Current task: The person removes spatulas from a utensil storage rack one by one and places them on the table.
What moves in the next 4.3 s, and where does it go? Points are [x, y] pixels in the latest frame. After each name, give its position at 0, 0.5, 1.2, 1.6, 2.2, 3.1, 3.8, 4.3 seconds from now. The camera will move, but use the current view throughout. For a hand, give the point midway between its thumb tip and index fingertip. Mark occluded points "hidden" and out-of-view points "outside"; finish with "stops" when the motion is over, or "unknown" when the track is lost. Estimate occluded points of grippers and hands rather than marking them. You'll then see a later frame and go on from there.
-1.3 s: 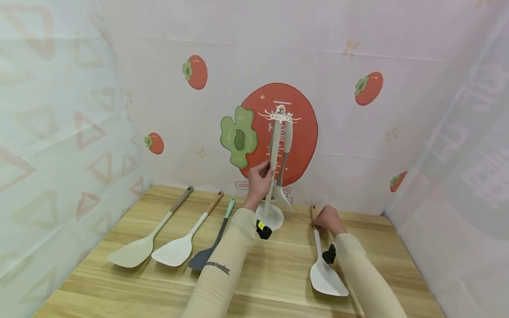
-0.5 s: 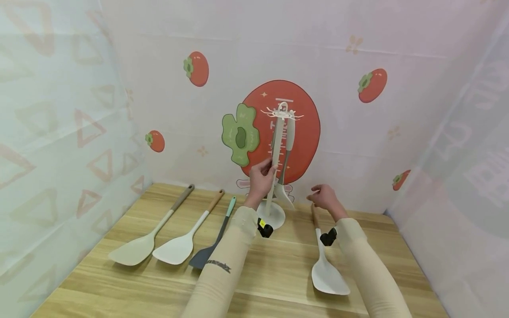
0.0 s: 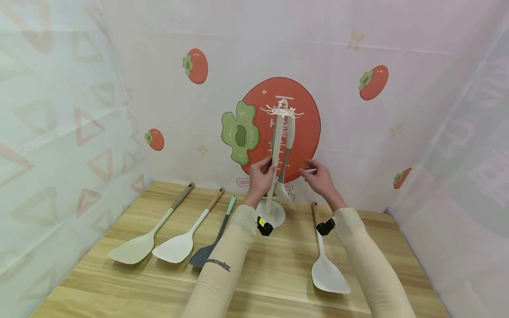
white spatula with steel shaft and white handle: [286, 161] [286, 161] [286, 162] [287, 162] [289, 161] [294, 160] [297, 159] [301, 162]
right hand: [299, 165] [293, 145] [286, 134] [287, 133] [290, 133] [295, 129] [297, 129] [301, 131]

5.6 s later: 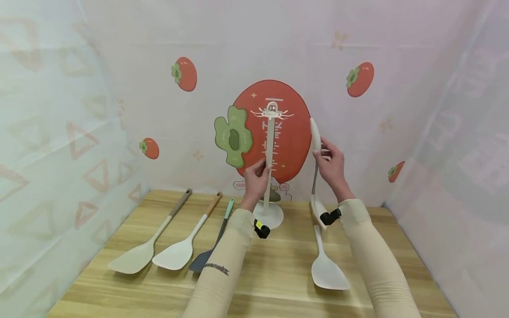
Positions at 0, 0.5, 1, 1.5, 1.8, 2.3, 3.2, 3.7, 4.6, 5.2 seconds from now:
white spatula with steel shaft and white handle: [316, 174] [324, 182] [332, 187] [338, 192] [342, 198] [346, 207] [354, 222] [355, 230] [354, 242] [352, 242]
right hand: [313, 144] [318, 150] [324, 154] [331, 158] [334, 163] [337, 172] [343, 184] [344, 192] [341, 206] [340, 209]

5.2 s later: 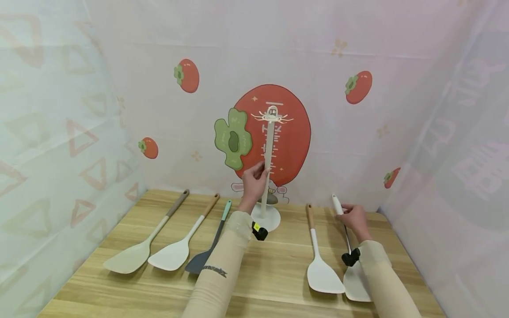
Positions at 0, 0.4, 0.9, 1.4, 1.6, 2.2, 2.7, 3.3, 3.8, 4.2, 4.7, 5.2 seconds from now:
right hand: [337, 213] [336, 215] [334, 219] [334, 220] [335, 221] [338, 220] [324, 191] [290, 152] [274, 146] [269, 145] stops

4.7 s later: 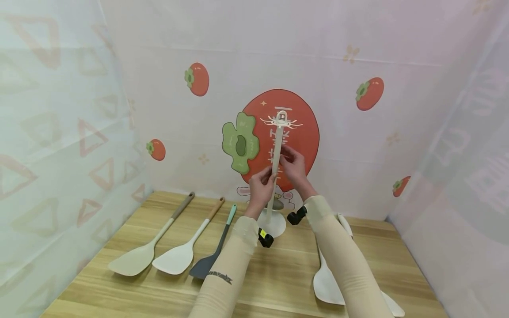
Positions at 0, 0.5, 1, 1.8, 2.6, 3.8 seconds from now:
stainless steel spatula: [277, 168] [277, 169] [278, 170] [279, 170] [288, 167] [300, 178]
right hand: [275, 148] [274, 149] [276, 148] [279, 141] [285, 141] [298, 150]

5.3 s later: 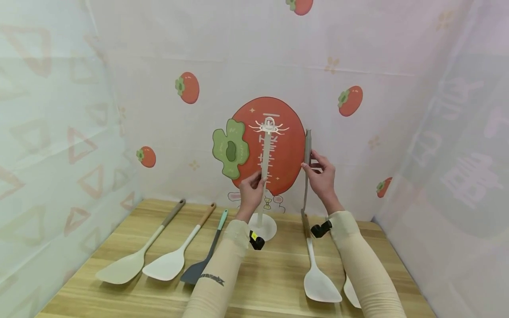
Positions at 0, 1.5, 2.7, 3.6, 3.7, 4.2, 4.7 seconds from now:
stainless steel spatula: [306, 184] [328, 185] [355, 193] [372, 214] [373, 217] [378, 229] [379, 236]
right hand: [303, 156] [325, 158] [354, 161] [369, 177] [370, 179] [374, 190] [372, 199]

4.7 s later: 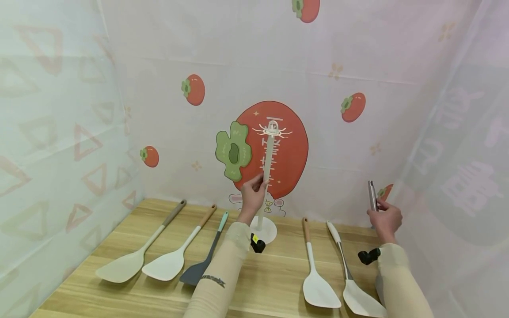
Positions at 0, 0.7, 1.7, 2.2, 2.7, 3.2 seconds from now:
stainless steel spatula: [379, 242] [379, 248] [377, 254] [378, 259] [377, 263] [377, 263]
right hand: [372, 204] [372, 218] [366, 232] [364, 240] [364, 245] [364, 245]

